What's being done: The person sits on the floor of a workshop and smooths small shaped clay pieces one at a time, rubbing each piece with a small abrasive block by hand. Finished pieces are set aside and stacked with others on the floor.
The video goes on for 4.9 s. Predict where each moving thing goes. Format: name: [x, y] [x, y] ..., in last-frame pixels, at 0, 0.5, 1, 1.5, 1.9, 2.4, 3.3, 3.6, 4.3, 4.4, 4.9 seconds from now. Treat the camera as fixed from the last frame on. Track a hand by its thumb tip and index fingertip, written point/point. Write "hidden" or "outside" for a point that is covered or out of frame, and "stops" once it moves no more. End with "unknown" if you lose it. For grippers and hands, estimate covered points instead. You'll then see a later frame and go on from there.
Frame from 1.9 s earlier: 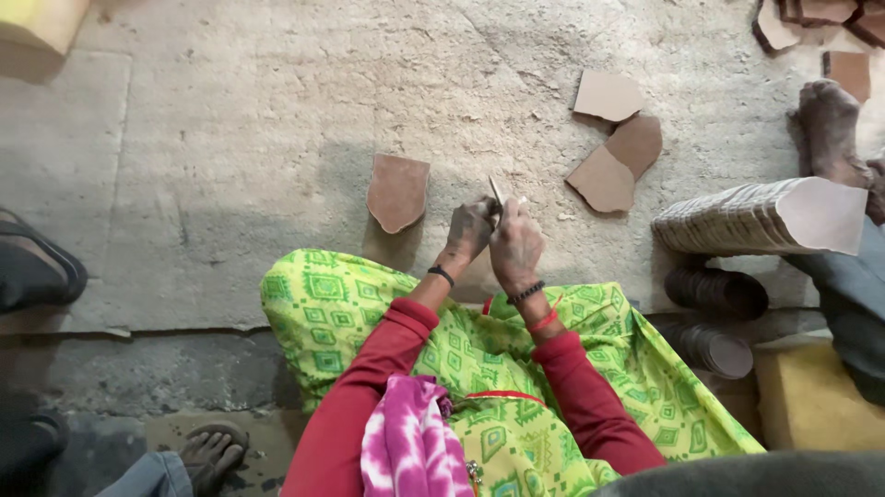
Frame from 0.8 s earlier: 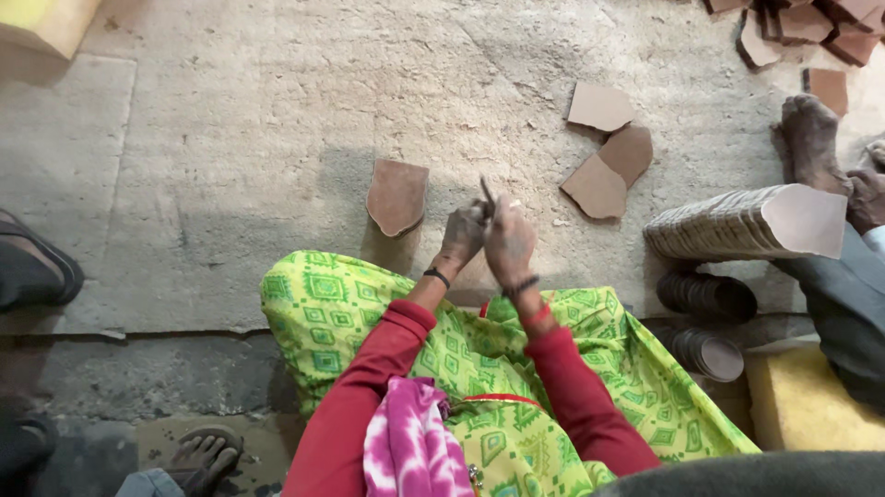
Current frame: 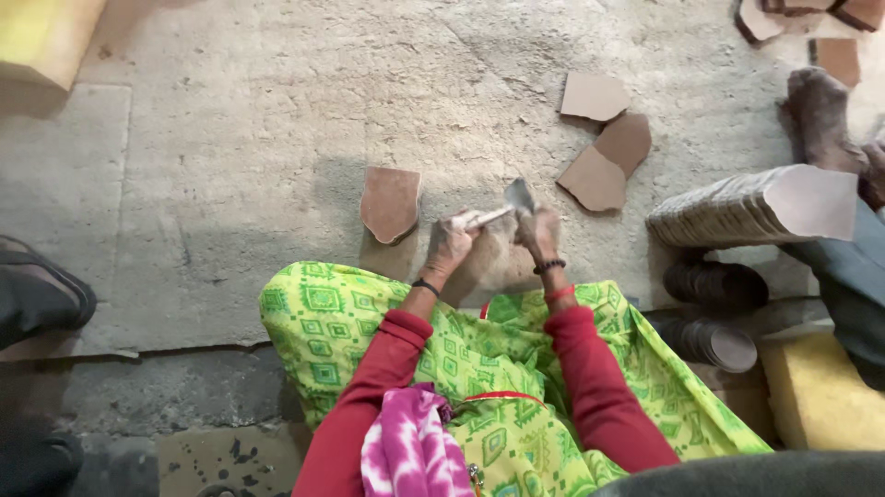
shield-shaped brown clay tile: [488, 221] [468, 220] [461, 233] [470, 226] [462, 222] [460, 223] [462, 218] [462, 215] [464, 220] [469, 214] [467, 213]
flat grey abrasive scraper: [521, 199] [486, 193] [472, 213] [482, 208] [453, 219] [472, 215] [479, 209] [451, 219] [472, 204] [447, 213] [446, 216]
left hand: [478, 223]/[482, 213] [467, 220]/[470, 206] [449, 227]/[451, 226] [469, 224]/[469, 221] [461, 218]/[463, 219] [453, 210]/[455, 214] [469, 212]/[467, 208] [458, 212]/[457, 211] [465, 218]/[465, 211] [466, 217]/[462, 217] [458, 219]/[461, 213]
right hand: [513, 202]/[513, 212] [489, 205]/[492, 211] [472, 223]/[464, 190] [490, 225]/[488, 187] [481, 234]/[468, 194] [490, 241]/[474, 203] [493, 230]/[478, 199] [487, 232]/[469, 200] [477, 216]/[469, 189] [476, 222]/[467, 189] [478, 234]/[465, 196]

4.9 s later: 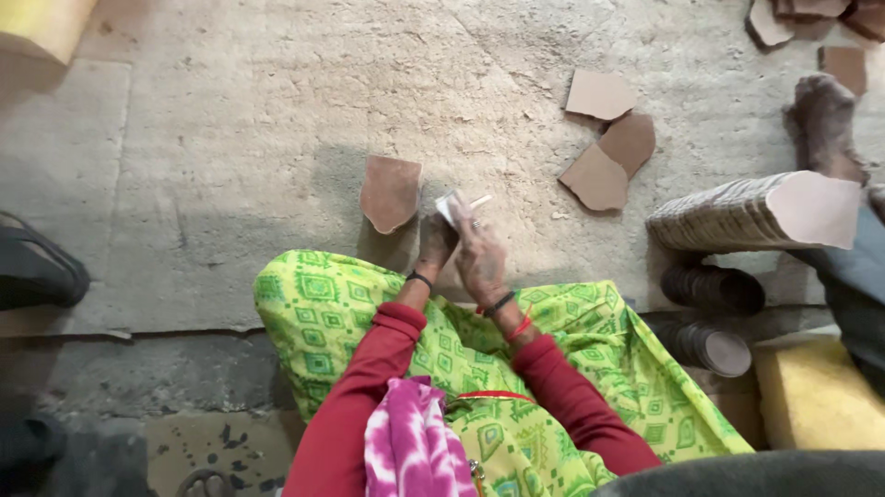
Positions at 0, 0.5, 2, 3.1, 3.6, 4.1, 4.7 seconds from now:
shield-shaped brown clay tile: [470, 208] [459, 212] [426, 198] [400, 183] [399, 183] [400, 183] [389, 206]
flat grey abrasive scraper: [449, 210] [465, 205] [533, 208] [524, 209] [521, 210] [526, 211] [634, 202]
left hand: [461, 214]/[464, 208] [457, 203]/[460, 202] [417, 162]/[409, 155] [428, 182]/[399, 148] [420, 184]/[404, 162] [422, 180]/[405, 164] [484, 234]/[487, 235]
right hand: [481, 230]/[469, 191] [488, 234]/[476, 192] [521, 206]/[522, 193] [525, 218]/[530, 195] [521, 220]/[528, 193] [526, 221]/[533, 193] [605, 197]/[652, 190]

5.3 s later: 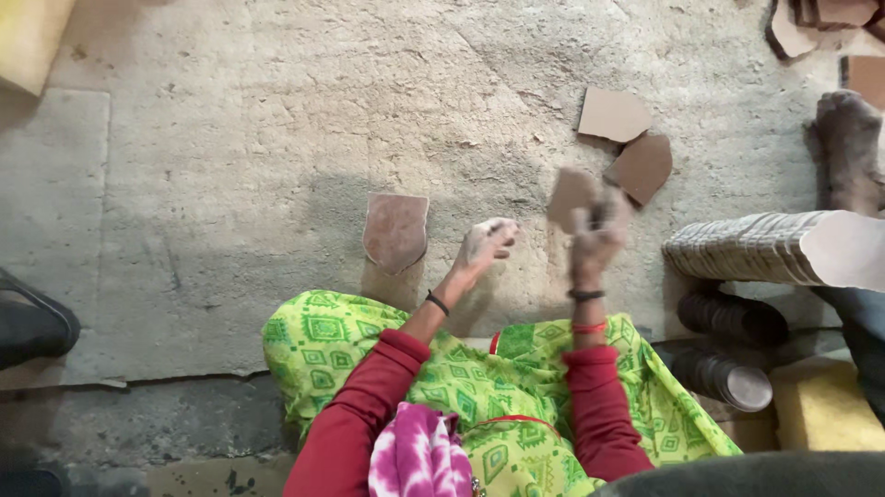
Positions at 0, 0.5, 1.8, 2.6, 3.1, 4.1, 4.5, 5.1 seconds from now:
flat grey abrasive scraper: [602, 207] [557, 205] [468, 210] [477, 210] [493, 215] [511, 207] [520, 205] [506, 218]
shield-shaped brown clay tile: [574, 200] [497, 229] [490, 217] [492, 221] stops
left hand: [514, 224]/[522, 226] [482, 213]/[488, 209] [453, 207]/[462, 205] [485, 242]/[471, 194] [470, 216]/[467, 212] stops
right hand: [580, 206]/[599, 194] [553, 210]/[546, 206] [475, 222]/[471, 200] [486, 227]/[481, 203] [495, 233]/[492, 215] [506, 227]/[508, 215] [520, 210]/[519, 198] [507, 229]/[504, 222]

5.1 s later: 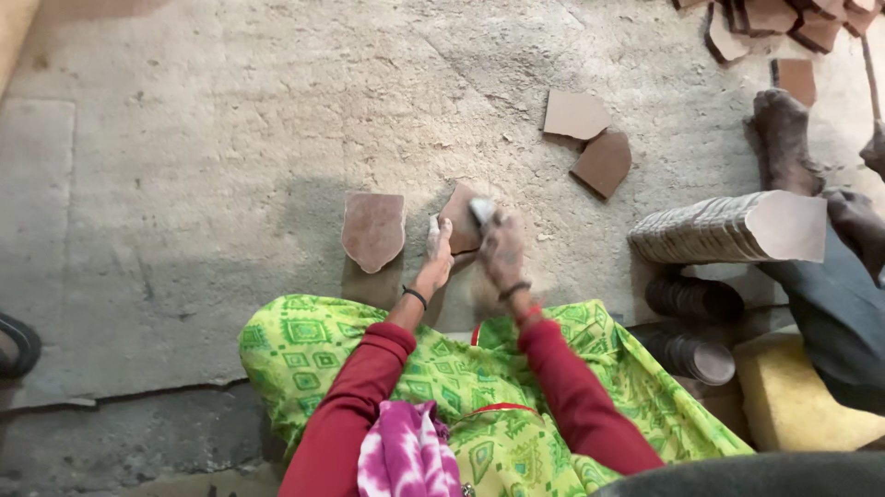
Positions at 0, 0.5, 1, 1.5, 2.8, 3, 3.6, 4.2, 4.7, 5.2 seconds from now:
flat grey abrasive scraper: [483, 211] [473, 193] [452, 186] [452, 176] [471, 220] [485, 195] [484, 208] [477, 231] [456, 217] [448, 210]
left hand: [447, 213]/[438, 207] [460, 217]/[447, 198] [467, 230]/[454, 200] [473, 234]/[442, 190] [468, 248]/[443, 200] [468, 249]/[444, 197] [469, 248]/[447, 198] [467, 250]/[443, 201] [453, 227]/[446, 204] [474, 245]/[441, 201]
right hand: [484, 221]/[481, 216] [472, 202]/[468, 183] [456, 199]/[455, 192] [453, 191]/[446, 178] [479, 240]/[473, 215] [487, 210]/[485, 194] [487, 228]/[481, 215] [475, 243]/[477, 231] [462, 232]/[461, 225] [456, 223]/[450, 202]

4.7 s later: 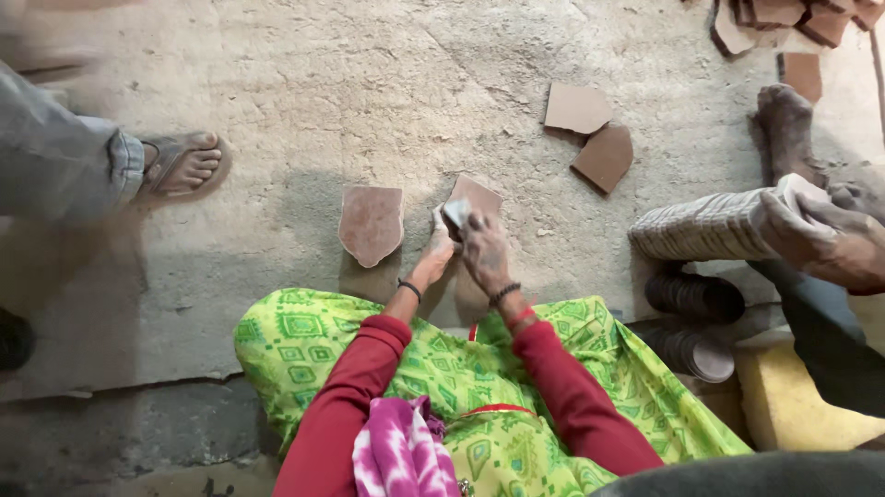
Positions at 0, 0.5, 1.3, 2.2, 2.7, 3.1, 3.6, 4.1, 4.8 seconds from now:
flat grey abrasive scraper: [458, 215] [450, 208] [531, 205] [465, 230] [472, 211] [489, 189] [497, 186] [493, 193] [478, 225]
shield-shaped brown clay tile: [473, 207] [475, 207] [472, 233] [472, 225] [473, 222] [467, 223] [470, 222] [467, 222] [477, 220]
left hand: [454, 225]/[447, 201] [475, 243]/[443, 199] [475, 233]/[461, 196] [462, 236]/[457, 217] [468, 229]/[460, 211] [466, 232]/[457, 214] [466, 229]/[458, 209] [466, 230]/[455, 210] [473, 228]/[460, 210]
right hand: [463, 230]/[463, 223] [457, 221]/[451, 200] [538, 190]/[528, 203] [468, 248]/[469, 225] [473, 235]/[471, 220] [492, 204]/[490, 186] [500, 197]/[495, 184] [498, 209]/[495, 191] [466, 251]/[479, 218]

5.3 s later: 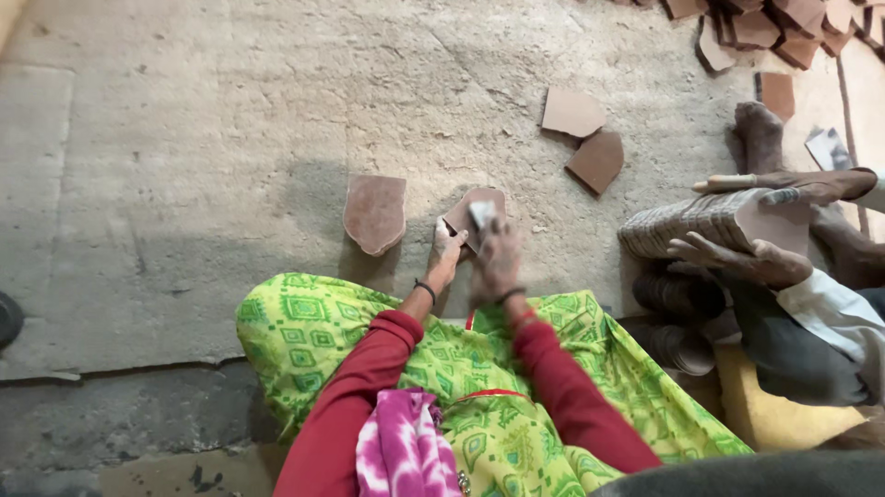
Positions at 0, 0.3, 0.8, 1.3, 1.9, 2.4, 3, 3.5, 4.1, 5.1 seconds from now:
flat grey abrasive scraper: [483, 215] [503, 200] [495, 205] [488, 202] [491, 185] [490, 189] [496, 184] stops
left hand: [470, 227]/[458, 209] [471, 225]/[459, 205] [469, 227]/[450, 207] [471, 222]/[449, 201] [470, 226]/[455, 206] [453, 209]/[456, 207] stops
right hand: [485, 234]/[485, 212] [501, 211]/[501, 193] [497, 219]/[495, 196] [489, 217]/[488, 195] [494, 198]/[491, 176] [495, 204]/[492, 180] [499, 201]/[493, 187] [500, 198]/[498, 182] [492, 200]/[489, 181] [498, 198]/[500, 181]

